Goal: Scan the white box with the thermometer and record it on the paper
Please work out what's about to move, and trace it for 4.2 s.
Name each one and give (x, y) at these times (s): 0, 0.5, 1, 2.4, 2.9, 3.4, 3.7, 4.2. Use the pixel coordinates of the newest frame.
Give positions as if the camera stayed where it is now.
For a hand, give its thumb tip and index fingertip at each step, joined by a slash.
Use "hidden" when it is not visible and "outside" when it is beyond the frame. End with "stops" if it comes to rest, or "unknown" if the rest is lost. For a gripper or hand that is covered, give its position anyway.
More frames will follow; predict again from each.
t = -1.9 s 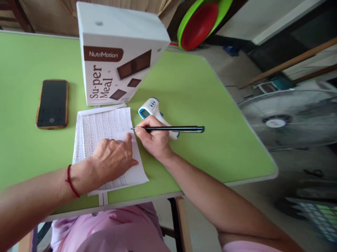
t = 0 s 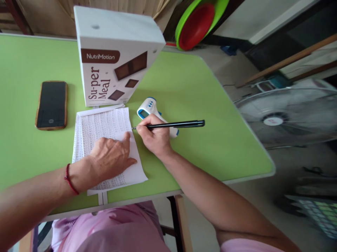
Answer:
white Super Meal box: (115, 61) (115, 61) (115, 61) (114, 65) (111, 66) (118, 74) (123, 77) (124, 77)
white and blue infrared thermometer: (152, 111) (152, 111) (152, 111) (152, 111) (151, 114) (149, 132) (146, 128) (143, 128)
black pen: (169, 125) (167, 126) (167, 126) (118, 158) stops
left hand: (133, 160)/(126, 134) (133, 160)/(126, 134) (133, 160)/(126, 133) (104, 96)/(82, 69) (99, 100)/(82, 75) (107, 100)/(101, 94) (110, 103)/(102, 95) (112, 105)/(101, 95)
right hand: (140, 126)/(143, 131) (139, 126)/(143, 131) (139, 125)/(143, 131) (127, 135)/(117, 134) (146, 125)/(154, 121) (132, 144)/(126, 134) (130, 138)/(124, 129) (126, 135)/(122, 128)

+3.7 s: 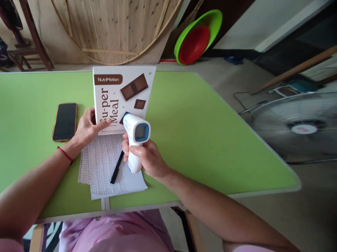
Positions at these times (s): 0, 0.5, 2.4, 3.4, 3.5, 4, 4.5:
white Super Meal box: (123, 99) (123, 99) hidden (111, 92) stops
white and blue infrared thermometer: (136, 139) (134, 139) (158, 121) (156, 131) stops
black pen: (117, 166) (117, 166) (117, 166) (120, 165) (124, 161) (158, 137) (149, 143)
right hand: (128, 148)/(125, 140) (125, 145)/(123, 139) (149, 129)/(154, 124) (131, 145)/(122, 148) (132, 146)/(125, 150) (136, 139)/(137, 139) (128, 142)/(131, 147)

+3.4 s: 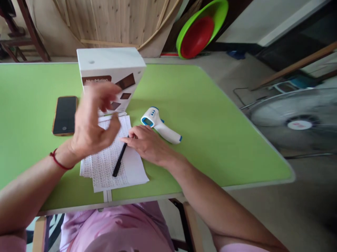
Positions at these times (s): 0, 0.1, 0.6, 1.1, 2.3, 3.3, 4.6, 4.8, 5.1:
black pen: (120, 158) (125, 155) (160, 129) (150, 135) stops
left hand: (118, 118)/(118, 101) (138, 147)/(144, 144) (136, 174)/(133, 161) (138, 178)/(128, 150) stops
right hand: (131, 139)/(122, 142) (132, 140)/(125, 145) (137, 132)/(137, 133) (128, 136)/(131, 140) stops

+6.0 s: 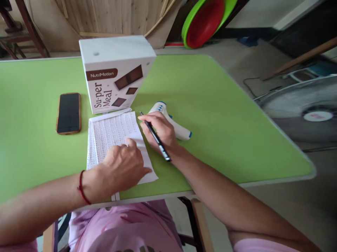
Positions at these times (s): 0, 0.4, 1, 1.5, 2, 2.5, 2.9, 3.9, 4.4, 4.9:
white Super Meal box: (115, 76) (115, 76) (114, 76) (129, 72) (133, 85) (133, 84) (132, 84) (122, 60) (105, 70) (110, 73)
white and blue infrared thermometer: (167, 118) (167, 118) (160, 115) (169, 122) (149, 127) (147, 128) (147, 128) (180, 115) (174, 113) (162, 112)
black pen: (155, 137) (140, 147) (137, 157) stops
right hand: (144, 124)/(138, 120) (138, 131)/(127, 129) (154, 125)/(163, 124) (157, 133)/(146, 122) (137, 133)/(131, 127) (135, 133)/(132, 132) (135, 133)/(132, 131) (156, 125)/(163, 124) (155, 121)/(160, 121) (155, 122)/(164, 121)

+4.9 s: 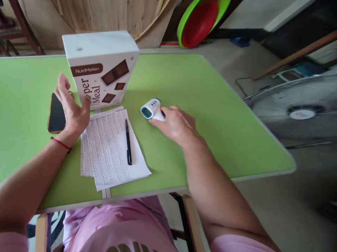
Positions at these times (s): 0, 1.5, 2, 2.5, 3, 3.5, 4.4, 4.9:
black pen: (128, 142) (163, 125) (156, 131) (156, 132) (159, 130) (158, 131) (159, 130) (163, 129)
left hand: (92, 97)/(78, 78) (137, 170)/(130, 147) (128, 160)/(131, 146) (129, 161)/(132, 145) (130, 163)/(132, 146) (131, 163)/(131, 145) (129, 160)/(132, 146) (137, 168)/(132, 145)
right hand: (149, 121)/(158, 120) (136, 127)/(137, 128) (131, 131)/(135, 135) (131, 130)/(134, 135) (133, 130)/(136, 134) (133, 130)/(136, 135) (134, 129)/(137, 134) (136, 128)/(139, 133)

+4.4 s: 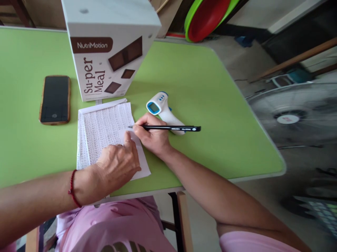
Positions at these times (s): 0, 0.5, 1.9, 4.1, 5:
white Super Meal box: (107, 49) (107, 49) (107, 49) hidden (117, 64)
white and blue infrared thermometer: (165, 112) (165, 112) (165, 112) (162, 96) (140, 115)
black pen: (165, 127) (169, 126) (167, 126) (128, 146) (128, 146)
left hand: (129, 157)/(132, 142) (136, 166)/(132, 142) (136, 167)/(132, 140) unknown
right hand: (136, 125)/(139, 130) (139, 124)/(142, 129) (137, 124)/(141, 129) (154, 112)/(158, 106) (133, 124)/(129, 127)

